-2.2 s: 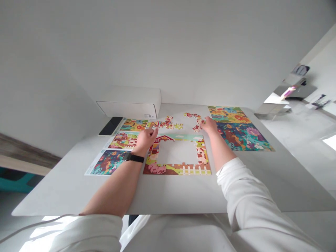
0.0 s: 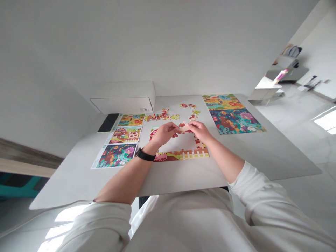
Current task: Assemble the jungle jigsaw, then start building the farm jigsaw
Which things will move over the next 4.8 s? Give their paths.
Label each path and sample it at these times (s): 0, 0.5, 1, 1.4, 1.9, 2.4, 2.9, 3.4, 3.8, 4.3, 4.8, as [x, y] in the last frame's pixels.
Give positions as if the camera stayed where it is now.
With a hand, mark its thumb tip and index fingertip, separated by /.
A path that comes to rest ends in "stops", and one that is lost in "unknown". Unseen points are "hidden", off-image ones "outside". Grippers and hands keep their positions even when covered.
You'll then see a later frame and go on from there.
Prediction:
cream puzzle piece with brown spots: [183, 127] [184, 128] [185, 131] [186, 132] [187, 132] [189, 137] [190, 137] [186, 132] [185, 132] [183, 126] [186, 130]
left hand: [181, 128]/[177, 130] [183, 133]/[178, 131] [184, 137]/[179, 134] [183, 137]/[179, 135] [184, 137]/[180, 136] [183, 140]/[184, 138] [185, 143]/[189, 139] [185, 137]/[183, 135] [181, 132]/[180, 130] [181, 129]/[176, 128] [183, 131]/[180, 130]
right hand: [186, 125]/[187, 129] [186, 125]/[188, 130] [187, 129]/[188, 128] [189, 127]/[191, 131] [189, 129]/[190, 129] [191, 135]/[191, 135] [192, 134]/[192, 135] [186, 132]/[189, 132] [186, 137]/[189, 136] [196, 121]/[196, 123] [190, 126]/[191, 128]

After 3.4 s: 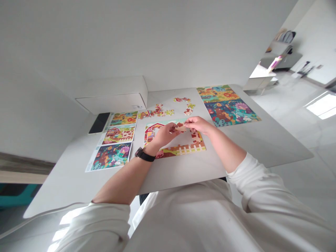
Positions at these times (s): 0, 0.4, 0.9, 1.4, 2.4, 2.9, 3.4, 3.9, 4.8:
cream puzzle piece with brown spots: [181, 127] [180, 127] [177, 120] [181, 124] [186, 134] [187, 138] [188, 140] stops
left hand: [180, 132]/[178, 130] [176, 127]/[175, 125] [175, 124]/[170, 123] [177, 126]/[175, 125] [183, 137]/[181, 136] [182, 140]/[180, 144] [182, 141]/[181, 143] [185, 144]/[187, 144] [186, 147]/[190, 146]
right hand: [181, 126]/[185, 127] [181, 132]/[184, 131] [190, 115]/[191, 117] [185, 120]/[186, 122] [183, 132]/[185, 130] [186, 136]/[184, 135] [187, 137]/[184, 138] [189, 136]/[184, 135] [195, 140]/[193, 138]

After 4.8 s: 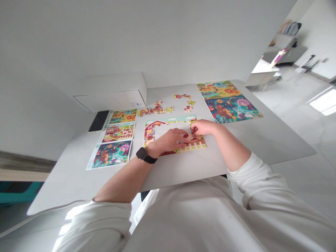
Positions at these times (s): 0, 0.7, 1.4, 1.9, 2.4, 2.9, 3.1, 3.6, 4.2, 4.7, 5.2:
brown and cream puzzle piece: [188, 109] [188, 109] [188, 109] [181, 107] [174, 116] [180, 122] [180, 122] [183, 125] [185, 129] stops
left hand: [186, 145]/[191, 144] [184, 145]/[189, 144] [178, 129]/[180, 131] [174, 122]/[172, 118] [174, 120]/[169, 118] [175, 124]/[176, 120] [176, 124]/[176, 121] [178, 127]/[179, 124] [181, 135]/[185, 134] [182, 139]/[186, 137] [181, 139]/[185, 137]
right hand: [196, 137]/[193, 135] [194, 139]/[193, 136] [189, 112]/[191, 110] [183, 111]/[185, 107] [178, 122]/[179, 113] [182, 120]/[182, 120] [182, 121]/[183, 120] [184, 126]/[186, 124] [187, 129]/[187, 127] [188, 129]/[188, 128] [190, 127]/[189, 127]

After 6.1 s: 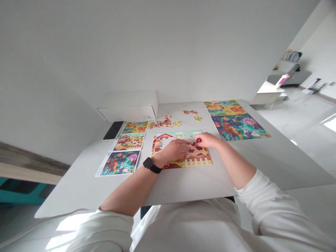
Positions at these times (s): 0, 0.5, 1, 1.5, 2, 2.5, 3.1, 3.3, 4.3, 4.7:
yellow-green puzzle piece: [198, 118] [198, 118] [198, 118] [198, 118] [198, 118] [199, 119] [188, 140] [187, 141] [186, 134] [186, 134]
left hand: [187, 153]/[191, 151] [186, 153]/[191, 151] [181, 139]/[181, 141] [180, 136]/[176, 146] [179, 136]/[175, 145] [180, 138]/[176, 145] [184, 140]/[183, 138] [184, 141]/[183, 140] [184, 137]/[180, 138] [184, 137]/[180, 138]
right hand: [197, 146]/[196, 145] [197, 147]/[195, 147] [193, 143]/[196, 144] [202, 126]/[201, 125] [198, 121]/[199, 116] [202, 119]/[203, 115] [188, 136]/[188, 132] [187, 137]/[187, 132] [189, 134]/[188, 131] [190, 134]/[189, 129]

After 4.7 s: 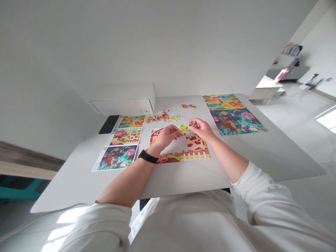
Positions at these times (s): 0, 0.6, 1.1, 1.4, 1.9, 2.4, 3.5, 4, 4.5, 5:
yellow-green puzzle piece: [185, 128] [190, 130] [190, 131] stops
left hand: [183, 131]/[178, 132] [185, 141]/[189, 139] [186, 149]/[191, 143] [189, 150]/[192, 145] [189, 150]/[192, 145] [189, 150]/[192, 145] [186, 147]/[190, 142] [179, 139]/[189, 138] [150, 115]/[153, 117] [148, 116]/[148, 117]
right hand: [188, 128]/[188, 123] [191, 130]/[192, 128] [192, 131]/[191, 129] [192, 131]/[190, 130] [194, 131]/[191, 130] [194, 131]/[191, 132] [196, 132]/[190, 135] [197, 133]/[191, 136] [194, 122]/[194, 123] [181, 119]/[179, 117]

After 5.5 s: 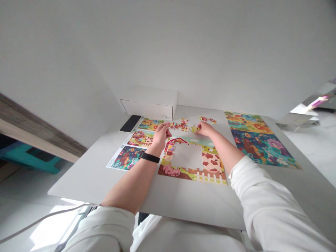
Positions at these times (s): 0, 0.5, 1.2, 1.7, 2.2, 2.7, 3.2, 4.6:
yellow-green patterned puzzle piece: [194, 130] [206, 137] [202, 142] [200, 144] [201, 143] [200, 142] [202, 147] [201, 147]
left hand: [171, 125]/[169, 126] [181, 129]/[179, 131] [198, 146]/[194, 146] [197, 143]/[192, 144] [197, 148]/[197, 140] [195, 145]/[196, 139] [195, 149]/[197, 146] [195, 151]/[198, 150]
right hand: [196, 133]/[197, 129] [208, 139]/[209, 136] [200, 146]/[202, 145] [202, 144]/[203, 146] [202, 143]/[204, 145] [208, 140]/[207, 141] [209, 148]/[205, 147] [208, 151]/[202, 150]

